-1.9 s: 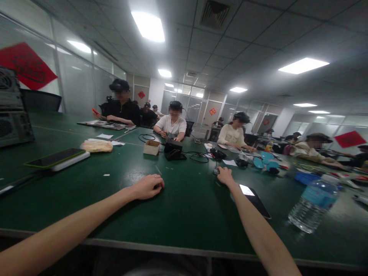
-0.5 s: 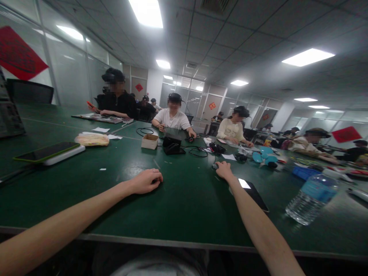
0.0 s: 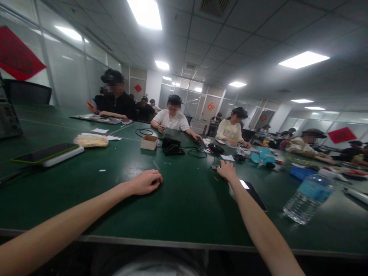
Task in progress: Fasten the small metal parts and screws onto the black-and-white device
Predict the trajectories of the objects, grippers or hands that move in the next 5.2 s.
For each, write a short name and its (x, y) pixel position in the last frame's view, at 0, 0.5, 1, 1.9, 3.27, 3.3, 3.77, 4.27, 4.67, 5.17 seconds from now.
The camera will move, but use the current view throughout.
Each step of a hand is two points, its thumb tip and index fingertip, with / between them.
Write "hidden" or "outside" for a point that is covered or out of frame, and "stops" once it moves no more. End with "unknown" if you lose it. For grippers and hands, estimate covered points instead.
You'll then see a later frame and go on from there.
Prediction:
right hand: (218, 167)/(220, 162) (218, 168)/(225, 166) (218, 168)/(227, 165) (217, 168)/(226, 165) (218, 165)/(225, 168) (219, 165)/(225, 168) (218, 165)/(224, 166) (225, 168)/(224, 166) (226, 169)/(225, 165) (225, 170)/(223, 168)

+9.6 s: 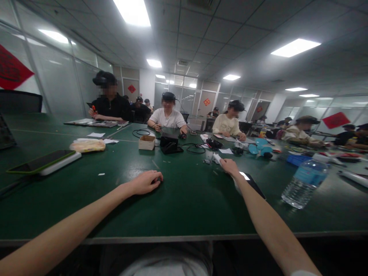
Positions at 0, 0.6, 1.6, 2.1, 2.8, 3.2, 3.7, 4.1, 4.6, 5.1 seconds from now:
black-and-white handheld device: (220, 162) (221, 163) (178, 175) (172, 181) (163, 197) (163, 197) (166, 197) stops
right hand: (221, 159)/(221, 164) (223, 160)/(221, 165) (179, 177)/(177, 172) (175, 186)/(169, 179) (174, 184)/(170, 180) (173, 186)/(172, 185) (174, 182)/(174, 182) stops

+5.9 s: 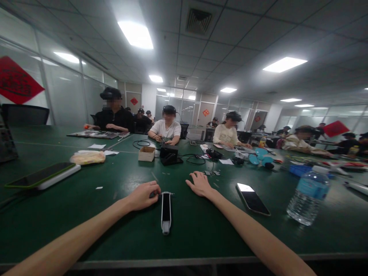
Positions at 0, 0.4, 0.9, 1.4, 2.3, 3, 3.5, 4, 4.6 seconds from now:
small square metal plate: (208, 172) (208, 172) (208, 172) (199, 174) (188, 182) (188, 182) (188, 182) (188, 182) hidden
small metal bracket: (216, 172) hidden hidden hidden hidden (195, 184) (197, 184) (197, 184) hidden
right hand: (187, 180)/(190, 176) (213, 171)/(219, 170) (209, 165)/(213, 165) (197, 171)/(198, 169) (190, 179)/(185, 177) (195, 179)/(191, 180) (200, 174)/(199, 174) (204, 189)/(202, 189) (176, 190)/(173, 191)

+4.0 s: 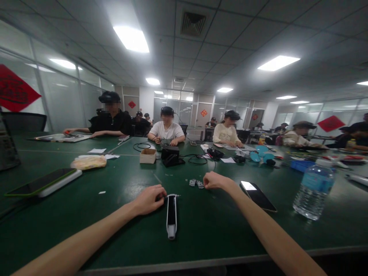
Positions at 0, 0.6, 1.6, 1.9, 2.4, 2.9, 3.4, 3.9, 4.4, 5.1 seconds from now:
right hand: (208, 189)/(206, 189) (181, 191)/(177, 192) (181, 199)/(177, 197) (183, 199)/(180, 198) (183, 199)/(180, 198) (184, 197)/(183, 198) (182, 196)/(178, 197) (182, 195)/(177, 197) (182, 195)/(178, 196) (179, 199)/(179, 198)

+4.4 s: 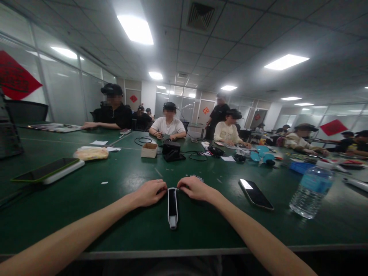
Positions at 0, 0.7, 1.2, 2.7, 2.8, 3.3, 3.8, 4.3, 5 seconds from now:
right hand: (182, 189)/(177, 190) (179, 192)/(179, 192) (199, 174)/(196, 173) (206, 176)/(207, 176) (208, 177)/(209, 178) (204, 178)/(201, 178) (201, 179)/(199, 180) (200, 179)/(200, 180) (199, 175)/(200, 178)

